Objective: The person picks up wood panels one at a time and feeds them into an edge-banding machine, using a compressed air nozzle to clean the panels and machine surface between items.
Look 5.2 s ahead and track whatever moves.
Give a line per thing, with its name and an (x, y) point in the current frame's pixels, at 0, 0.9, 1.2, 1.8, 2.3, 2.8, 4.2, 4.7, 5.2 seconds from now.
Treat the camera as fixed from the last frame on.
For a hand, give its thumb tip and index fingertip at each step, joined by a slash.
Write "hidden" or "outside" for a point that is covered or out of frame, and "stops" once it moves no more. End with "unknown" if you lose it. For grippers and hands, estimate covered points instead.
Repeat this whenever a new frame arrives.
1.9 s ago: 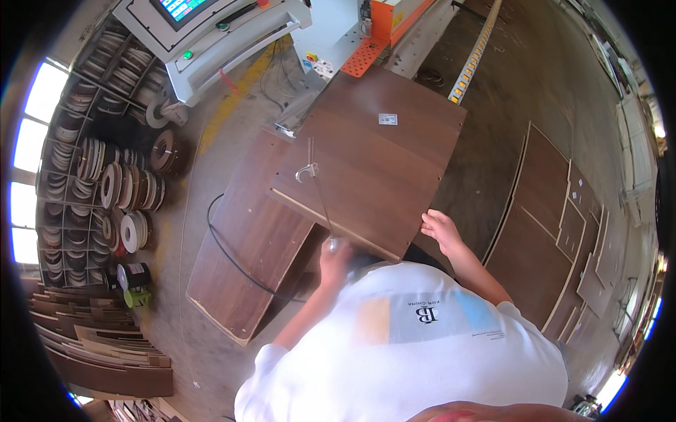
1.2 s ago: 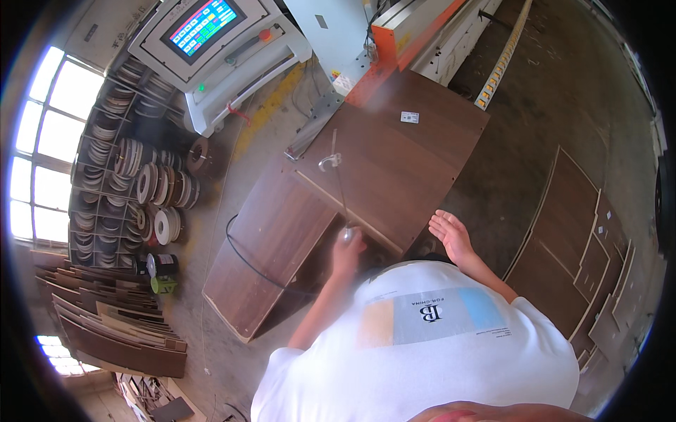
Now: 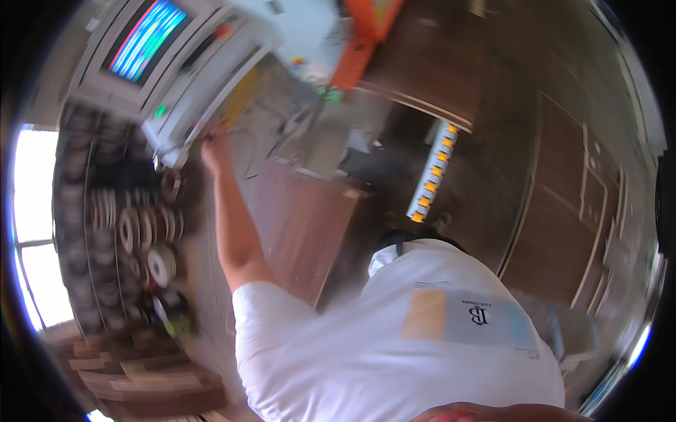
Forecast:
long slotted wood strip: hidden (596, 215) (596, 215) (596, 215) (594, 216) (594, 214) (569, 194) (576, 208) (550, 226)
left hand: (219, 132)/(217, 133) (490, 235)/(492, 229) (510, 234)/(510, 229) (566, 218)/(569, 214) (575, 218)/(584, 213) (576, 218)/(584, 213) (542, 195)/(554, 181) (549, 207)/(562, 198) (532, 213)/(548, 210)
right hand: (475, 276)/(475, 271) (496, 283)/(492, 282) (470, 304)/(465, 304) (438, 300)/(431, 302) (446, 294)/(438, 296) (447, 295)/(438, 297) (462, 307)/(457, 309) (464, 310)/(463, 310) (457, 307)/(457, 308)

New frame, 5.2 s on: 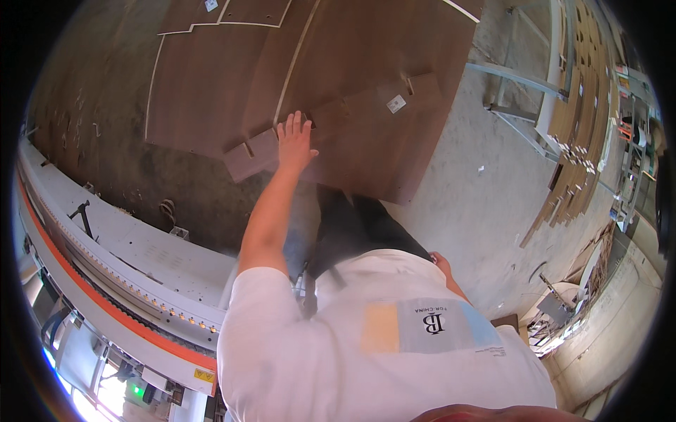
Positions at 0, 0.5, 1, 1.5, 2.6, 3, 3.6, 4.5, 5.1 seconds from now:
long slotted wood strip: (333, 124) (332, 132) (294, 255) (276, 321) (250, 343) (226, 335) (51, 198) stops
left hand: (315, 155)/(308, 120) (318, 152)/(318, 121) (302, 247)/(290, 226) (289, 328)/(268, 324) (256, 345)/(260, 347) (237, 340)/(241, 342) (224, 319)/(220, 318) (231, 308)/(222, 311) (235, 305)/(221, 307)
right hand: (423, 262)/(425, 256) (422, 261)/(424, 255) (436, 136)/(440, 123) (296, 161)/(299, 160) (264, 255)/(269, 247) (233, 242)/(237, 237) (224, 226)/(226, 214) (343, 234)/(346, 218) (341, 195)/(348, 190)

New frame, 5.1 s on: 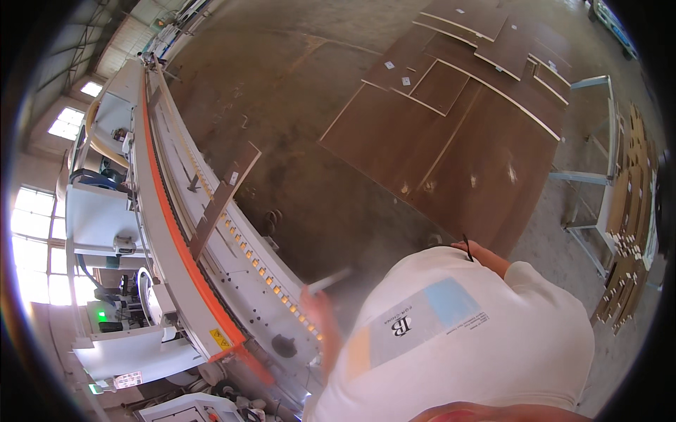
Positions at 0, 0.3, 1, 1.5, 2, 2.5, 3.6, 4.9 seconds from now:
small rectangular wood panel: (390, 63) (390, 63) (390, 63) (388, 68) (385, 86) (366, 85) (285, 277) (295, 356)
short single-notch wood panel: (413, 72) (413, 72) (413, 72) (410, 71) (420, 97) (421, 92) (394, 165) (316, 227)
left hand: (319, 293)/(305, 287) (356, 259)/(351, 252) (368, 136)/(370, 131) (373, 87)/(369, 79) (375, 109)/(369, 109) (366, 114)/(365, 119) (294, 291)/(298, 290) (307, 357)/(306, 367)
right hand: (450, 245)/(453, 248) (455, 242)/(456, 244) (449, 188)/(450, 193) (415, 88)/(425, 96) (426, 119)/(436, 128) (426, 118)/(431, 127) (407, 166)/(410, 172) (336, 223)/(338, 226)

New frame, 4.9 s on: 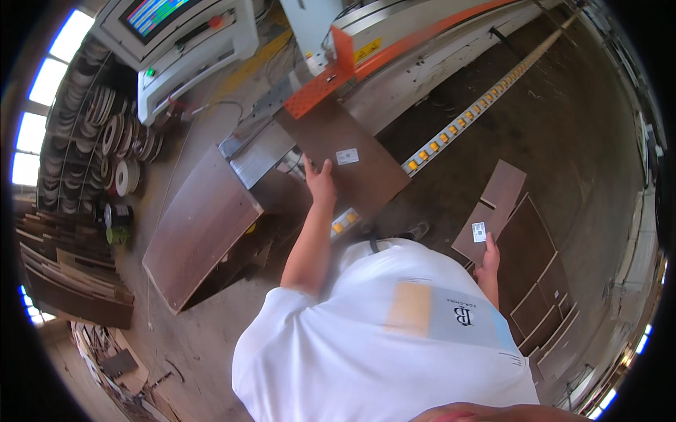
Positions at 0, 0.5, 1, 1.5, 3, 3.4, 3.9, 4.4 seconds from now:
small rectangular wood panel: (343, 155) (375, 131) (513, 39) stops
short single-notch wood panel: (490, 211) (495, 193) (494, 178) (465, 188) (334, 145) (359, 128) (393, 96) (435, 85)
left hand: (331, 161)/(310, 152) (366, 132)/(341, 125) (460, 205)/(461, 196) (406, 205)/(397, 200) (335, 155)/(308, 144) (356, 138)/(327, 126) (377, 99)/(353, 90) (412, 174)/(421, 160)
right hand: (490, 233)/(483, 229) (490, 229)/(486, 224) (470, 225)/(467, 215) (504, 189)/(523, 172) (454, 261)/(456, 253) (454, 267)/(456, 260) (441, 286)/(444, 285) (397, 310)/(393, 309)

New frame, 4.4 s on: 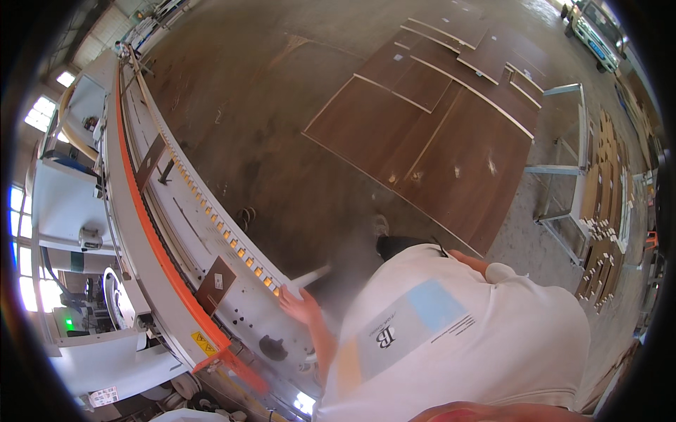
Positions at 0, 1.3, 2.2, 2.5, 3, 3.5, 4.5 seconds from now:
long wide wood panel: (490, 55) (490, 55) (490, 55) (493, 63) (492, 65) (482, 78) (439, 142)
left hand: (298, 290)/(282, 286) (364, 210)/(364, 210) (470, 96)/(469, 98) (476, 75)/(476, 80) (470, 84)/(468, 87) (456, 114)/(452, 117) (359, 218)/(365, 221)
right hand: (445, 254)/(447, 255) (445, 198)/(447, 206) (465, 156)/(479, 163) (464, 157)/(477, 165) (463, 156)/(477, 164) (466, 156)/(479, 161) (489, 152)/(480, 163)

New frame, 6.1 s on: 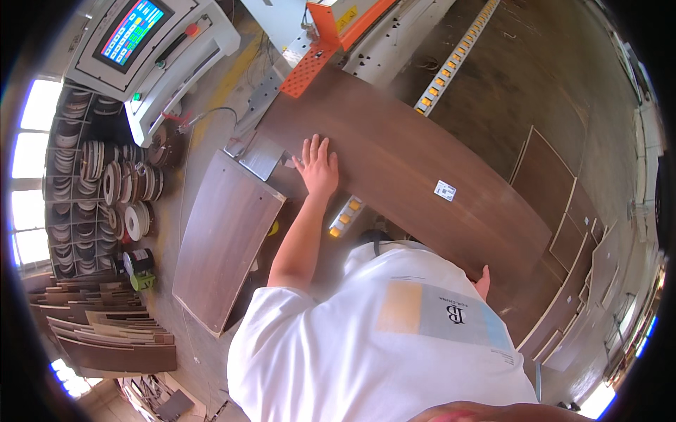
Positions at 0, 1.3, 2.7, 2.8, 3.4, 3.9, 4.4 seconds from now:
compressed air nozzle: (186, 124) (178, 130) (475, 276) (476, 260) (500, 273) (527, 305) (513, 333)
long wide wood panel: (407, 174) (618, 333) stops
left hand: (333, 155)/(325, 140) (182, 136)/(178, 139) (443, 248)/(448, 239) (444, 236)/(449, 226) (471, 244)/(476, 233) (507, 276)/(515, 267) (493, 304)/(502, 298)
right hand: (486, 263)/(473, 261) (498, 254)/(497, 256) (385, 331)/(383, 328) (392, 328)/(389, 324) (415, 328)/(411, 327) (420, 333)/(412, 332) (409, 333)/(410, 331)

